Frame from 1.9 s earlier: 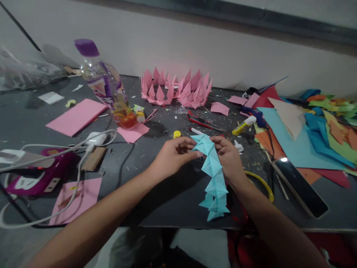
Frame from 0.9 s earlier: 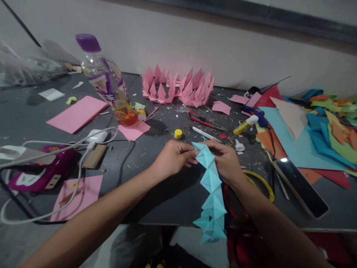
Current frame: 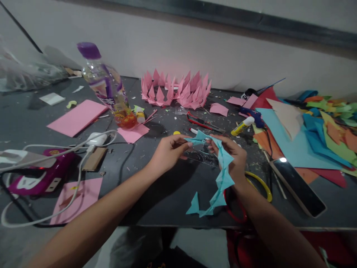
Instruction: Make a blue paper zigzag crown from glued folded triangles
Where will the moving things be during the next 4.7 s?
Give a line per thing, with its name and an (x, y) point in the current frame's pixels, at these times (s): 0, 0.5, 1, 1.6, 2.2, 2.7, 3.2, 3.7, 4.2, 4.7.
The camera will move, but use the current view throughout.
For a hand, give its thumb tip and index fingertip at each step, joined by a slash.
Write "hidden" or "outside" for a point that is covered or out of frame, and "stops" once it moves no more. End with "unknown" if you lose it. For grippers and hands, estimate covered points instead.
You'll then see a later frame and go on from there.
blue zigzag strip of folded paper triangles: (224, 177) (226, 176) (263, 154) (195, 160) (213, 196) (191, 141) (189, 145) (179, 167) (180, 163) (180, 164)
left hand: (194, 145)/(193, 141) (194, 148)/(195, 140) (189, 134)/(195, 141) (190, 136)/(193, 137) (180, 131)/(179, 127) (162, 123)/(170, 125) (160, 118)/(168, 122) (161, 124)/(158, 117) (167, 126)/(166, 120) (169, 127)/(169, 121)
right hand: (211, 143)/(209, 138) (210, 139)/(208, 143) (214, 135)/(213, 142) (196, 167)/(203, 177) (219, 192)/(216, 202) (226, 129)/(220, 132) (222, 128)/(217, 145) (199, 162)/(212, 177) (268, 114)/(262, 120) (280, 147)/(280, 147)

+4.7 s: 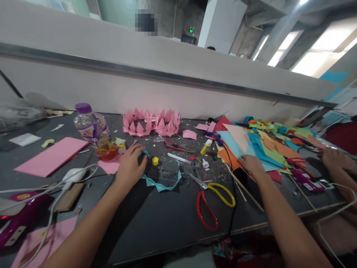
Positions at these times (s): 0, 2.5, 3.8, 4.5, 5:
blue zigzag strip of folded paper triangles: (160, 187) (144, 155) stops
light blue paper sheet: (251, 154) (173, 226) (146, 222) (154, 212) (168, 188)
left hand: (148, 156)/(148, 150) (172, 162)/(171, 158) (167, 222)/(177, 204) (140, 163)/(137, 165) (134, 156)/(129, 158)
right hand: (238, 159)/(239, 159) (206, 226)/(201, 216) (183, 242)/(181, 224) (189, 217)/(192, 197) (202, 214)/(190, 198)

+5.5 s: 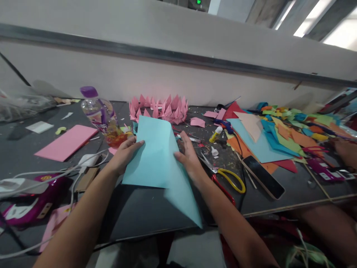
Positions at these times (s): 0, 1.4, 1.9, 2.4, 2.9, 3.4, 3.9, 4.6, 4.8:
light blue paper sheet: (166, 160) (169, 174) (162, 210) (162, 209) (160, 209) (175, 166) (174, 163) (157, 179) (158, 178)
left hand: (147, 143)/(146, 140) (163, 152)/(161, 151) (174, 181)/(161, 184) (172, 178)/(155, 182) (173, 178)/(155, 182) (155, 163)/(149, 164) (154, 159)/(146, 163) (136, 169)/(134, 168) (136, 169)/(133, 165)
right hand: (173, 151)/(180, 132) (181, 143)/(181, 138) (178, 161)/(176, 159) (175, 166)/(178, 172) (174, 166)/(180, 174) (194, 144)/(194, 146) (195, 143)/(196, 144) (180, 159)/(182, 164) (178, 158)/(180, 160)

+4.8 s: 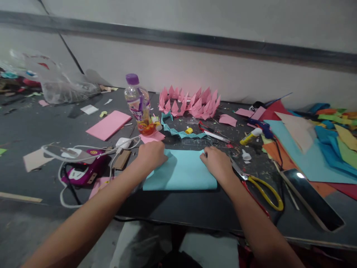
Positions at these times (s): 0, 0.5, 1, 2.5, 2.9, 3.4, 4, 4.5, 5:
light blue paper sheet: (181, 170) (183, 170) (184, 171) (184, 171) (191, 170) (190, 171) (187, 173) (191, 175) (195, 178)
left hand: (163, 157)/(159, 153) (174, 170)/(176, 158) (169, 193)/(180, 159) (170, 197)/(182, 159) (187, 192)/(195, 165) (167, 201)/(179, 164) (189, 161)/(180, 147) (194, 159)/(189, 158) (199, 163)/(190, 161)
right hand: (204, 154)/(205, 156) (204, 154)/(205, 155) (204, 154)/(206, 155) (225, 202)/(217, 193) (195, 204)/(189, 195) (195, 204)/(188, 192) (206, 168)/(200, 167) (213, 148)/(210, 151) (217, 148)/(215, 153)

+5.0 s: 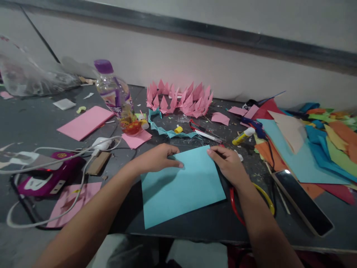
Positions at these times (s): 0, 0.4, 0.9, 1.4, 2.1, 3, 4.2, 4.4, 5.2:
light blue paper sheet: (181, 185) (187, 176) (195, 160) (192, 163) (175, 177) (177, 176) (176, 176) (177, 177) (174, 176)
left hand: (186, 167)/(177, 165) (179, 160)/(172, 159) (175, 144)/(171, 141) (172, 146)/(171, 142) (160, 152)/(165, 155) (167, 207)/(176, 167) (165, 205)/(177, 169) (163, 201)/(177, 169) (127, 197)/(157, 162)
right hand: (207, 151)/(205, 156) (214, 147)/(212, 150) (228, 140)/(227, 142) (224, 143)/(222, 146) (202, 159)/(202, 161) (203, 157)/(204, 152) (184, 219)/(177, 204) (174, 215)/(171, 203) (174, 214)/(173, 211)

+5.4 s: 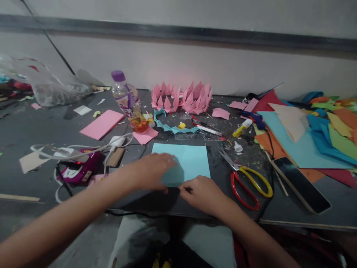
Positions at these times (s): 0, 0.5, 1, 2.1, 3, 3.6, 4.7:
light blue paper sheet: (181, 164) (180, 148) (181, 146) (186, 147) (187, 145) (190, 144) (190, 150)
left hand: (161, 191)/(176, 165) (176, 159)/(177, 160) (182, 153)/(183, 155) (173, 150)/(174, 153) (186, 151)/(185, 155) (171, 142)/(171, 145) (180, 143)/(176, 131)
right hand: (183, 189)/(183, 199) (189, 161)/(188, 165) (191, 153)/(189, 157) (199, 152)/(197, 157) (197, 151)/(193, 153) (211, 145)/(206, 148) (201, 142)/(201, 139)

